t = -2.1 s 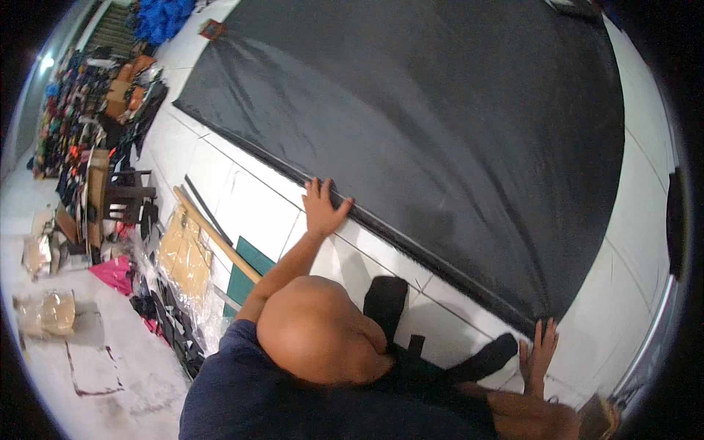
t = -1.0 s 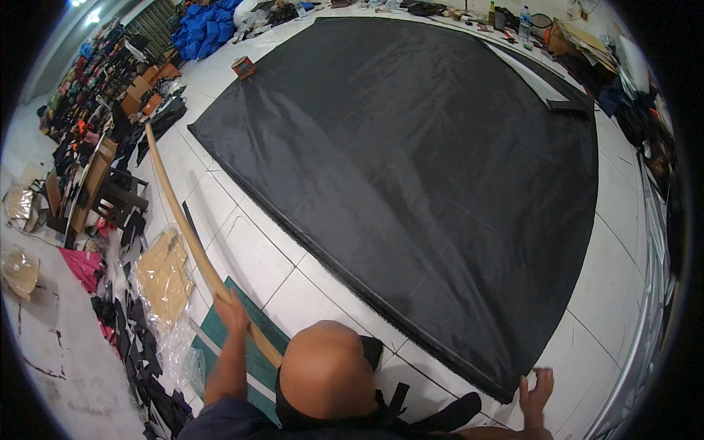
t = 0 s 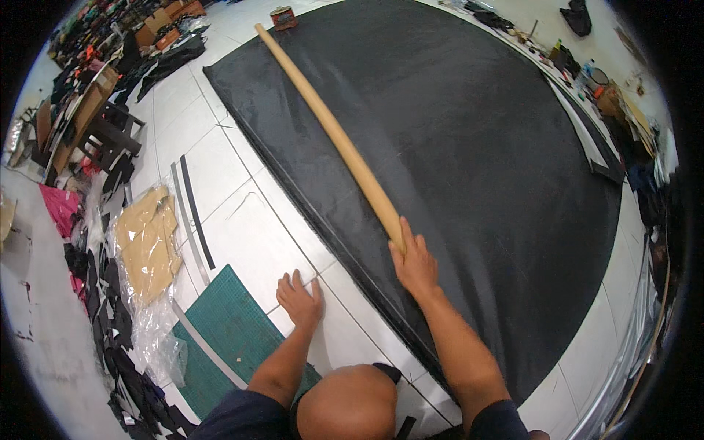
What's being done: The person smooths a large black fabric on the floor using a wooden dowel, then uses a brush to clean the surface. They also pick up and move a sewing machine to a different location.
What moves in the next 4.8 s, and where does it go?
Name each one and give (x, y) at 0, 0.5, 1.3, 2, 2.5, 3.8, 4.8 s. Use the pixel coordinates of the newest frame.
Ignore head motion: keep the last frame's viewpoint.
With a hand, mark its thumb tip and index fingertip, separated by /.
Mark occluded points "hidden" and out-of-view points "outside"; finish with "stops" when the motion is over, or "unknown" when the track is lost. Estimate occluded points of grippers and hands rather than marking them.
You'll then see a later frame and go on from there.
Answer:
long tan wooden dowel: (380, 203) (313, 171) (398, 228) (475, 231) (554, 281) (584, 328) (425, 303)
left hand: (314, 283)/(294, 272) (320, 290)/(298, 278) (355, 223)/(340, 205) (378, 245)/(362, 220) (405, 278)/(390, 250) (401, 274)/(390, 247) (338, 265)/(325, 253)
right hand: (394, 248)/(405, 221) (321, 202)/(328, 181) (417, 291)/(426, 265) (464, 290)/(475, 270) (518, 344)/(533, 332) (556, 356)/(567, 352) (446, 357)/(446, 339)

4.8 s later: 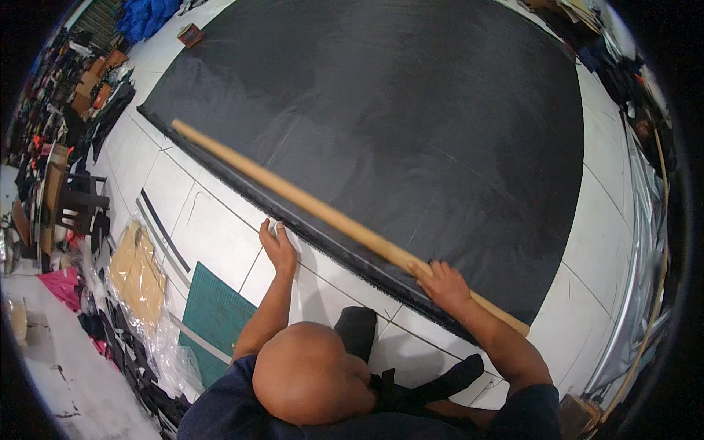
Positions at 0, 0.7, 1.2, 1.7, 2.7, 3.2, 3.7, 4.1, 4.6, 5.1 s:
long tan wooden dowel: (350, 228) (353, 125) (227, 169) (261, 117) (421, 188) (408, 293) (446, 193) (462, 185) stops
large black fabric sheet: (391, 126) (391, 126) (391, 126) (391, 126) (391, 126) (391, 126) (391, 126) (391, 126) (391, 126) (404, 189)
left hand: (280, 225)/(269, 220) (295, 227)/(277, 222) (303, 235)/(282, 228) (301, 235)/(280, 229) (281, 224)/(262, 218) (263, 217)/(252, 214) (323, 193)/(307, 173) (346, 209)/(332, 181) (342, 206)/(326, 182) (293, 221)/(271, 220)
right hand: (422, 285)/(413, 266) (374, 169)/(377, 146) (237, 179)/(235, 161) (264, 136)/(266, 121) (467, 237)/(469, 212) (459, 332)/(461, 310) (488, 249)/(494, 227) (453, 323)/(454, 303) (448, 353)/(446, 336) (454, 350)/(450, 336)

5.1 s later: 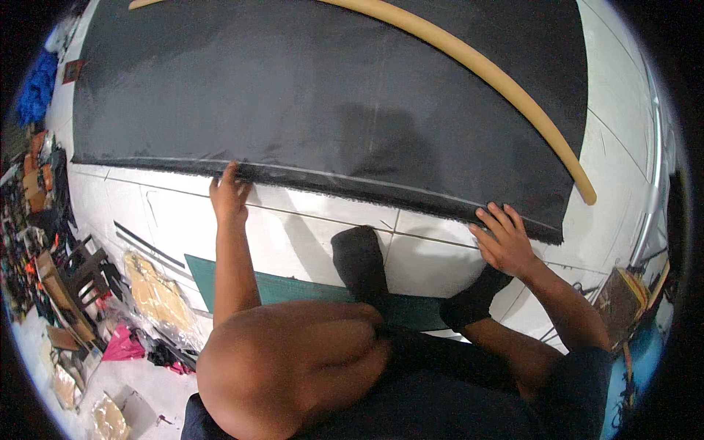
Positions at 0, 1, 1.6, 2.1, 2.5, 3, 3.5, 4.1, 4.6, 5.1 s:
long tan wooden dowel: (424, 30) (424, 30) (335, 1) outside (188, 22) (197, 2) outside outside hidden outside
large black fabric sheet: (341, 60) (327, 52) outside stops
left hand: (233, 165)/(218, 175) (234, 168)/(237, 166) (211, 71)/(185, 72) (235, 33)/(205, 37) (236, 35)/(209, 37) (245, 43)/(219, 44) (225, 36)/(202, 41) outside outside unknown
right hand: (485, 242)/(474, 226) (483, 235)/(475, 215) (460, 70)/(469, 38) (395, 30)/outside (230, 14)/outside outside outside unknown

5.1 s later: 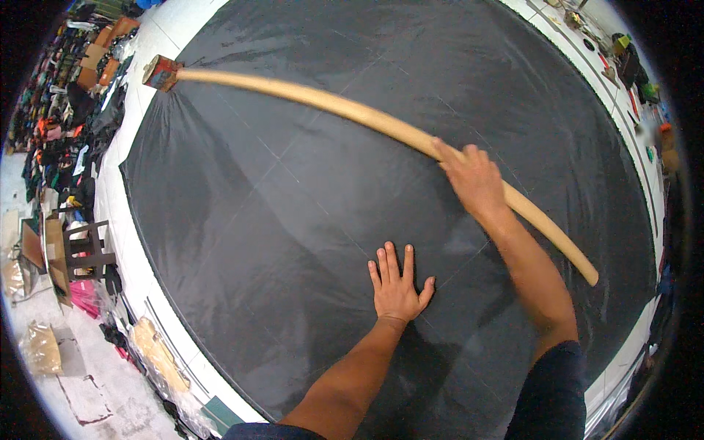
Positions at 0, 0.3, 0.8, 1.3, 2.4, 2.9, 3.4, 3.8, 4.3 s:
long tan wooden dowel: (407, 134) (444, 96) (441, 57) (439, 47) (497, 189) (575, 282) (549, 388) (505, 390) (531, 437)
right hand: (450, 165)/(442, 138) (450, 107)/(447, 85) (447, 69)/(444, 49) (443, 58)/(442, 41) (538, 324)/(548, 308) (552, 350)/(567, 337) (505, 435)/(519, 431) (472, 439)/(486, 435) outside

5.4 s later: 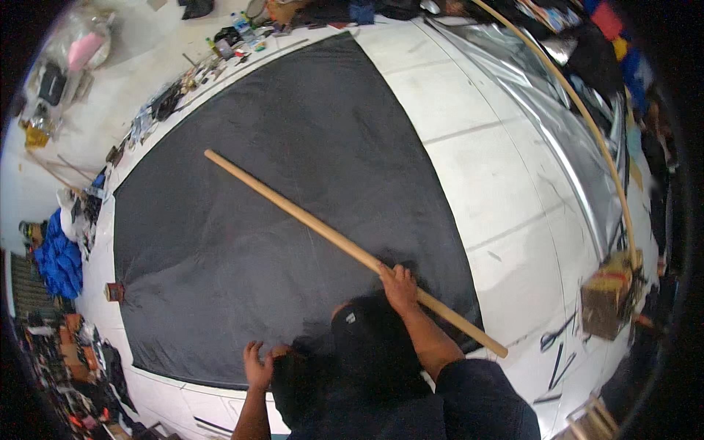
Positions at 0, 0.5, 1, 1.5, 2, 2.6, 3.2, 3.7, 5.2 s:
long tan wooden dowel: (354, 251) (484, 261) (332, 238) (306, 345) (284, 377) (219, 346) (188, 357) (184, 383) (495, 251)
large black fabric sheet: (292, 220) (292, 220) (292, 220) (292, 220) (292, 220) (292, 220) (292, 220) (292, 220) (287, 289)
left hand: (268, 354)/(260, 343) (253, 427)/(248, 426) (317, 432)/(311, 430) (249, 390)/(252, 390) (253, 394)/(252, 392) (259, 391)/(250, 397) (261, 390)/(252, 396) (262, 392)/(254, 398) (270, 374)/(271, 374)
right hand: (390, 279)/(388, 264) (488, 296)/(495, 283) (369, 251)/(368, 232) (363, 330)/(349, 322) (372, 354)/(356, 345) (251, 339)/(239, 329) (206, 352)/(196, 341) (196, 376)/(187, 369) (500, 278)/(512, 267)

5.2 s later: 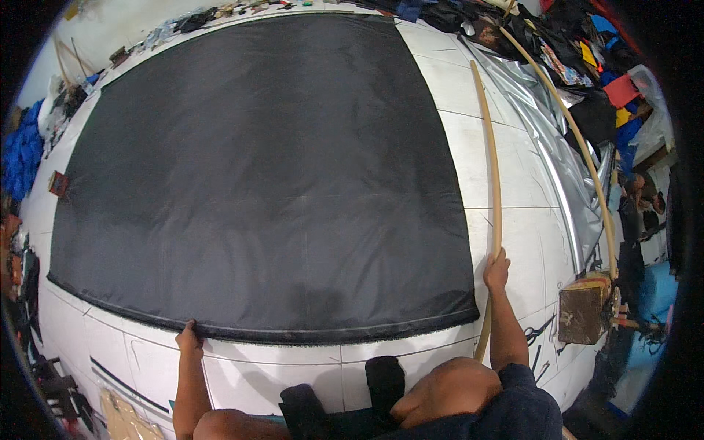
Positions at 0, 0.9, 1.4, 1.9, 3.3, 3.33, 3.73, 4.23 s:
long tan wooden dowel: (496, 214) (383, 146) (474, 164) (506, 248) (498, 265) stops
large black fabric sheet: (269, 176) (287, 168) (287, 168) (307, 200) (294, 215) (296, 215) (294, 230) (303, 227)
left hand: (194, 319)/(195, 321) (242, 316)/(214, 301) (232, 318)/(208, 303) (185, 317)/(193, 316) (190, 318)/(194, 319) (191, 319)/(195, 320) (263, 332)/(257, 314) (286, 345)/(297, 331)
right hand: (491, 256)/(503, 248) (389, 162)/(392, 144) (477, 181)/(485, 167) (505, 271)/(513, 254) (470, 300)/(473, 305) (470, 300)/(474, 305) (426, 312)/(435, 295) (438, 330)/(452, 306)

